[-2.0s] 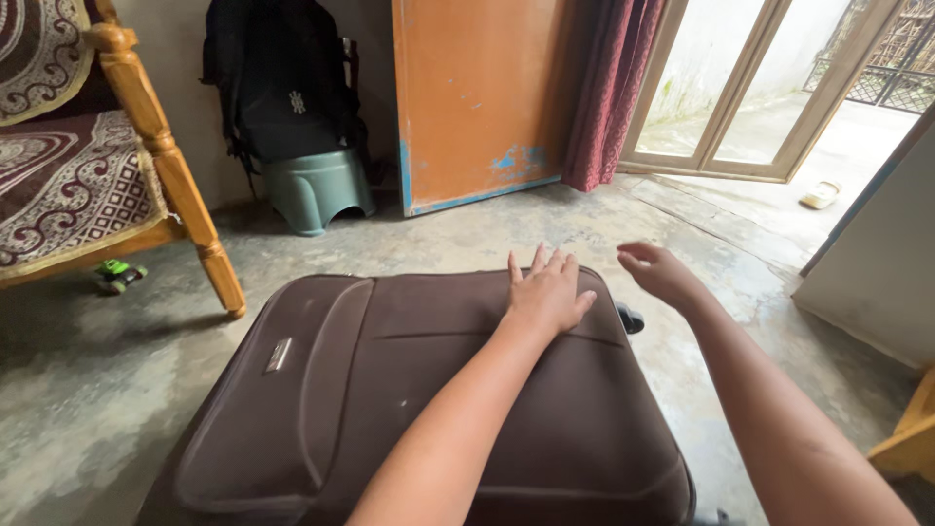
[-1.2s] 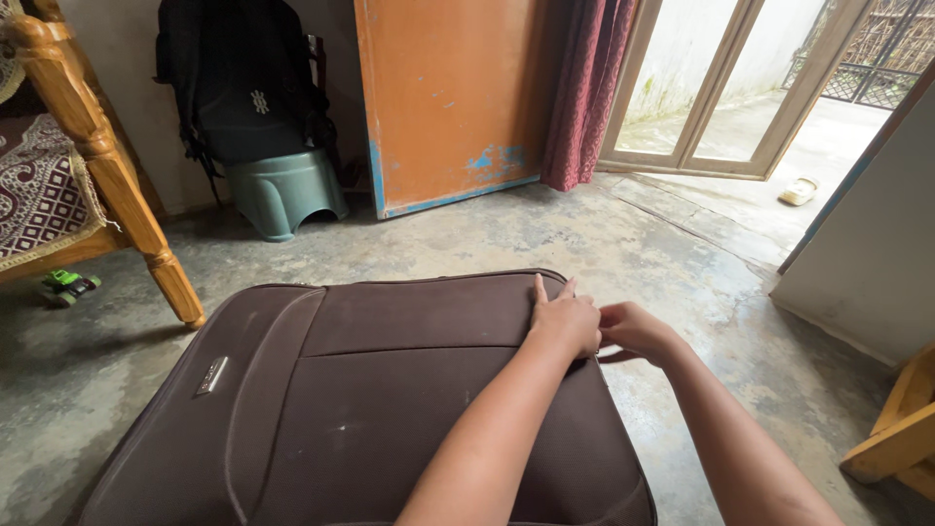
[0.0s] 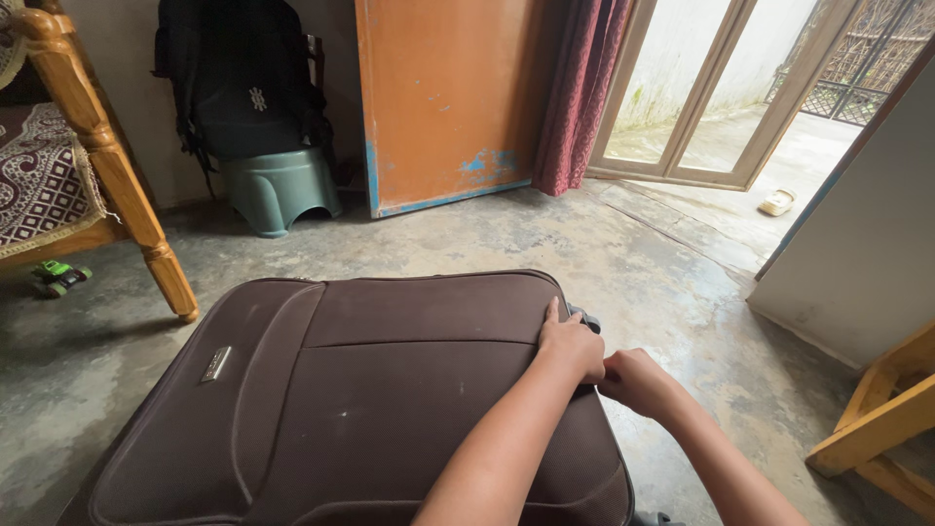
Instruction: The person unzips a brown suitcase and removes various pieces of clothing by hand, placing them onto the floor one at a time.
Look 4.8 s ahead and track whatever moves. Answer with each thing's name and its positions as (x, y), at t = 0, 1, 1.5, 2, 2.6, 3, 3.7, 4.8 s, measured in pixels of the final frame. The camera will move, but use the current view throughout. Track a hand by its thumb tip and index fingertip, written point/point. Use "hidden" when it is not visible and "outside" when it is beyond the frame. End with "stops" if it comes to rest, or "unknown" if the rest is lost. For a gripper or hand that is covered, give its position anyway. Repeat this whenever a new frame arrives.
brown suitcase: (377, 406) (374, 417) (376, 420) (369, 418) (368, 419) (373, 431) (373, 447) (366, 456)
left hand: (582, 369)/(582, 367) (603, 418)/(604, 399) (619, 429)/(609, 418) (614, 418)/(608, 412) (621, 455)/(617, 438) (613, 463)/(617, 445) (633, 504)/(637, 491) outside
right hand: (600, 386)/(601, 384) (612, 429)/(618, 424) (633, 459)/(622, 451) (635, 494)/(614, 475) (636, 486)/(620, 472) outside/(619, 509) outside outside

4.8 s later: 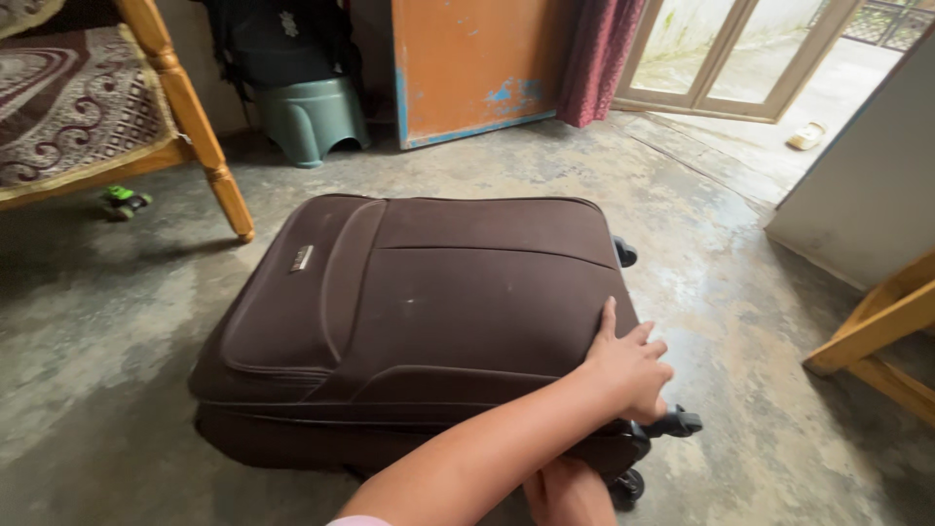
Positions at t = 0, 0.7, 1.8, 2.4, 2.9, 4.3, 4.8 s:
brown suitcase: (427, 329) (434, 330) (431, 302) (435, 297) (409, 300) (442, 282) (444, 268)
left hand: (651, 405)/(654, 382) (432, 432)/(481, 364) (210, 392)/(207, 353) (249, 396)/(238, 377) (219, 351)/(221, 341) (307, 231)/(310, 229) (307, 231)/(313, 223)
right hand: (525, 461)/(529, 441) (398, 448)/(412, 459) (209, 400)/(231, 403) (201, 403)/(202, 397) (187, 360)/(186, 359) (295, 216)/(295, 211) (310, 187)/(307, 188)

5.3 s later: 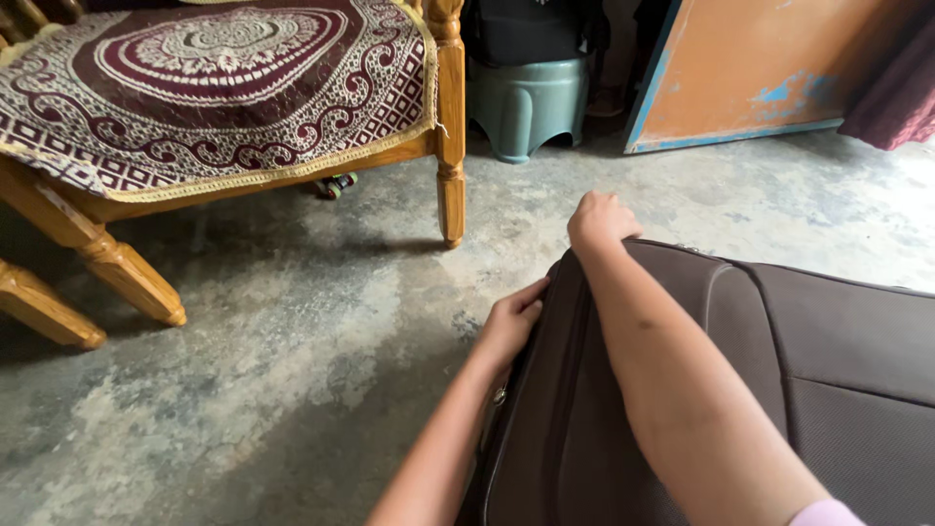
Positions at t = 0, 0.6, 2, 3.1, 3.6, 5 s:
brown suitcase: (745, 394) (812, 457) outside outside outside outside
left hand: (540, 303)/(548, 281) (511, 398)/(521, 366) outside/(473, 525) outside outside outside/(891, 501)
right hand: (589, 218)/(594, 208) (550, 296)/(555, 282) outside outside outside outside

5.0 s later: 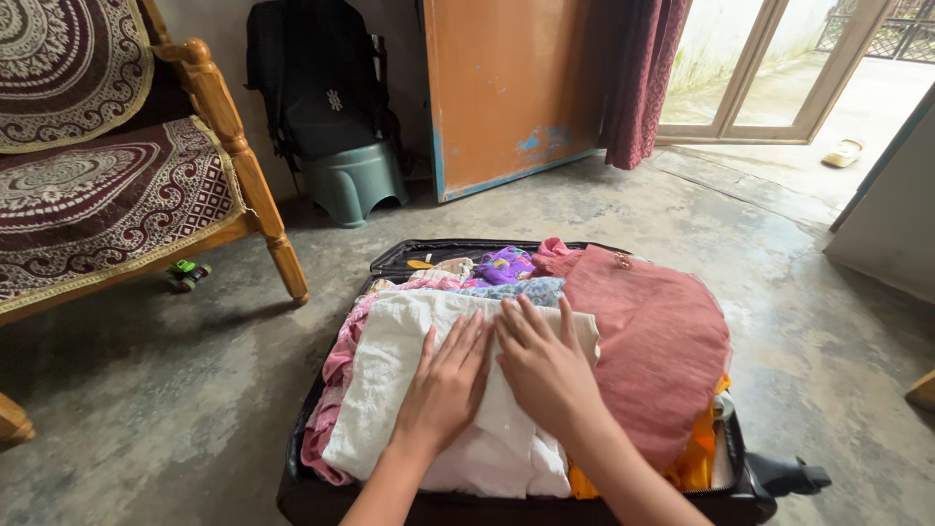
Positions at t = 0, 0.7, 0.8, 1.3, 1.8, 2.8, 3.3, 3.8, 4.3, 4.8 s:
white garment: (460, 383) (460, 383) (460, 383) (449, 376) (472, 384) (570, 399) (792, 483) outside outside outside
left hand: (478, 368)/(485, 322) (391, 367)/(388, 335) (386, 371)/(365, 344) (399, 359)/(384, 353) (486, 357)/(488, 330) (457, 331)/(488, 312) (687, 411)/(712, 349) outside outside outside
right hand: (503, 359)/(501, 318) (496, 396)/(498, 352) (494, 391)/(497, 350) (463, 382)/(469, 340) (496, 354)/(497, 315) (571, 366)/(568, 316) (846, 436)/(859, 367) outside outside outside

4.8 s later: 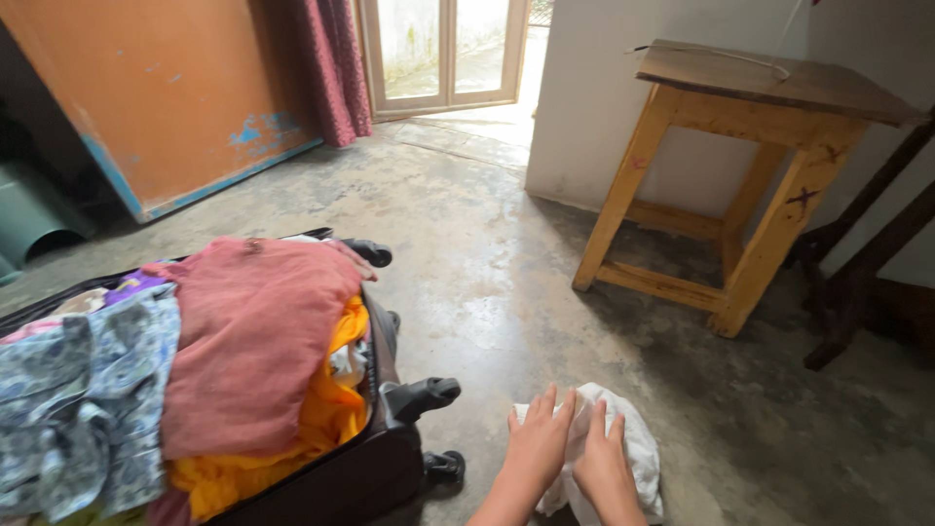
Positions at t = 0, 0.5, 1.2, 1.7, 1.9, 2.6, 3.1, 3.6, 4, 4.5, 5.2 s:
white garment: (592, 450) (545, 458) stops
blue paisley garment: (85, 402) (85, 402) (77, 404) (59, 417) (73, 422) (114, 427) (89, 427) (160, 346) (260, 374) (447, 371) (601, 446)
left hand: (552, 433)/(569, 390) (258, 384)/(271, 325) (91, 396)/(74, 380) (18, 398)/(19, 377) outside (84, 430)/(52, 398) (66, 415)/(62, 393) (35, 338)/(39, 308) (174, 348)/(190, 322) (389, 330)/(372, 311) (563, 410)/(573, 380)
right hand: (586, 451)/(604, 400) (315, 376)/(307, 315) (86, 378)/(142, 301) (19, 385)/(52, 348) (12, 390)/(44, 348) (118, 410)/(135, 367) (102, 408)/(109, 358) (143, 303)/(148, 279) (235, 327)/(235, 309) (458, 317)/(450, 303) (620, 395)/(663, 367)

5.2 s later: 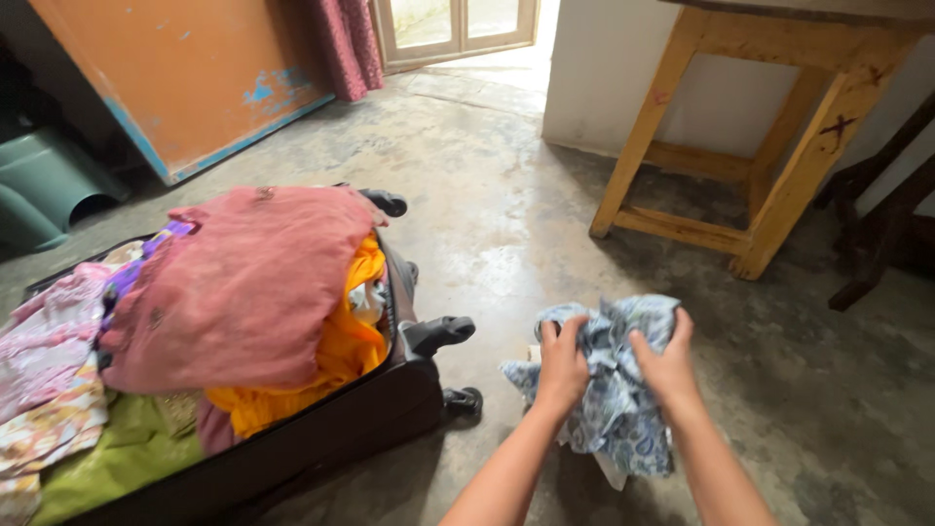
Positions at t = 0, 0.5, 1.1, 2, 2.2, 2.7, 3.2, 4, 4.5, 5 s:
blue paisley garment: (611, 380) (597, 377) (557, 407) stops
dusty pink garment: (241, 289) (241, 289) (241, 289) (270, 279) (265, 279) (257, 279) (280, 272) (491, 267) (590, 335) (585, 363)
left hand: (574, 347)/(584, 317) (596, 390)/(594, 350) (485, 324)/(490, 279) (235, 293)/(238, 273) (207, 296)/(214, 271) (140, 282)/(121, 246) (211, 278)/(212, 251) (424, 283)/(421, 255) (535, 333)/(547, 296) (608, 387)/(584, 349)
right hand: (632, 332)/(677, 306) (599, 387)/(613, 348) (500, 324)/(520, 283) (255, 312)/(249, 252) (243, 310)/(227, 240) (224, 257)/(238, 235) (243, 247)/(234, 223) (550, 229)/(554, 202) (669, 299)/(669, 282) (645, 353)/(637, 329)

